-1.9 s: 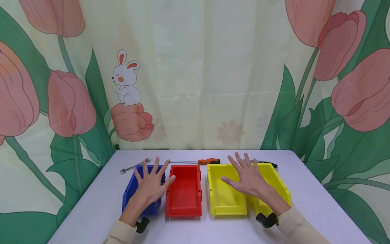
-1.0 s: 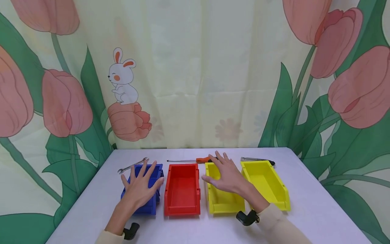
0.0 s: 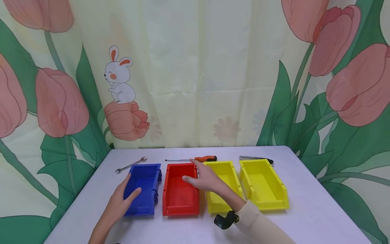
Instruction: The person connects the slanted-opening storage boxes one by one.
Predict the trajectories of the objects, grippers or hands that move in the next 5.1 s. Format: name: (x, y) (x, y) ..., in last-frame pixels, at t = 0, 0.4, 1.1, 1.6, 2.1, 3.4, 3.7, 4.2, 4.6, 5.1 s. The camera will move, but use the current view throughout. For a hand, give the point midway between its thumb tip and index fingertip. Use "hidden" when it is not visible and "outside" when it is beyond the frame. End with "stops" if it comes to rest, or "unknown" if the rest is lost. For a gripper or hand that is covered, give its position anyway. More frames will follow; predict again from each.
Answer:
red storage box: (181, 190) (181, 190) (181, 189) (181, 189) (182, 189) (177, 176) stops
left hand: (136, 181) (134, 185) (135, 189) stops
right hand: (189, 171) (189, 174) (194, 176) (194, 176) (194, 174) (191, 162) stops

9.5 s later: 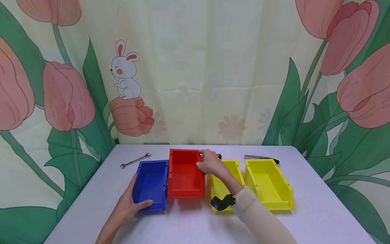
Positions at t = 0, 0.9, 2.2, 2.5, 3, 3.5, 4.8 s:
right hand: (198, 160) (196, 161) (195, 163) (195, 163) (195, 164) (195, 165) (167, 168)

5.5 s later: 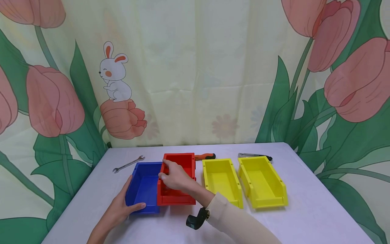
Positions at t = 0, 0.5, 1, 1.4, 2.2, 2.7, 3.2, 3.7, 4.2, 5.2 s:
right hand: (161, 169) (161, 170) (161, 170) (161, 171) (161, 172) (161, 173) (162, 175) (162, 177) (162, 177) (228, 161)

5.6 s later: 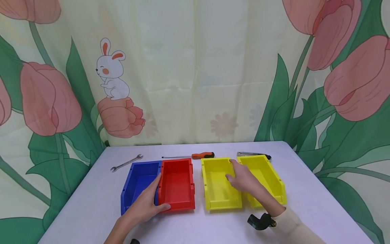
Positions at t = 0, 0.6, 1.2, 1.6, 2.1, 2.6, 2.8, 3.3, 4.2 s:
yellow storage box: (221, 184) (221, 184) (219, 181) (215, 176) (212, 174) stops
right hand: (231, 170) (233, 172) (232, 168) (229, 163) (226, 161) (224, 160) (224, 161) (223, 162) (196, 162)

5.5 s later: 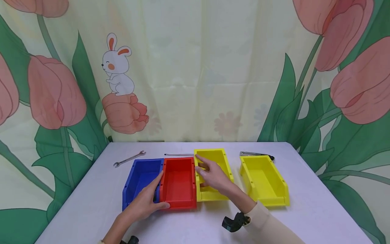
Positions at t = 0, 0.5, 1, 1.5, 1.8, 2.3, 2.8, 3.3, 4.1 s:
right hand: (197, 163) (196, 164) (196, 167) (196, 167) (196, 167) (196, 168) (196, 170) (196, 171) (238, 156)

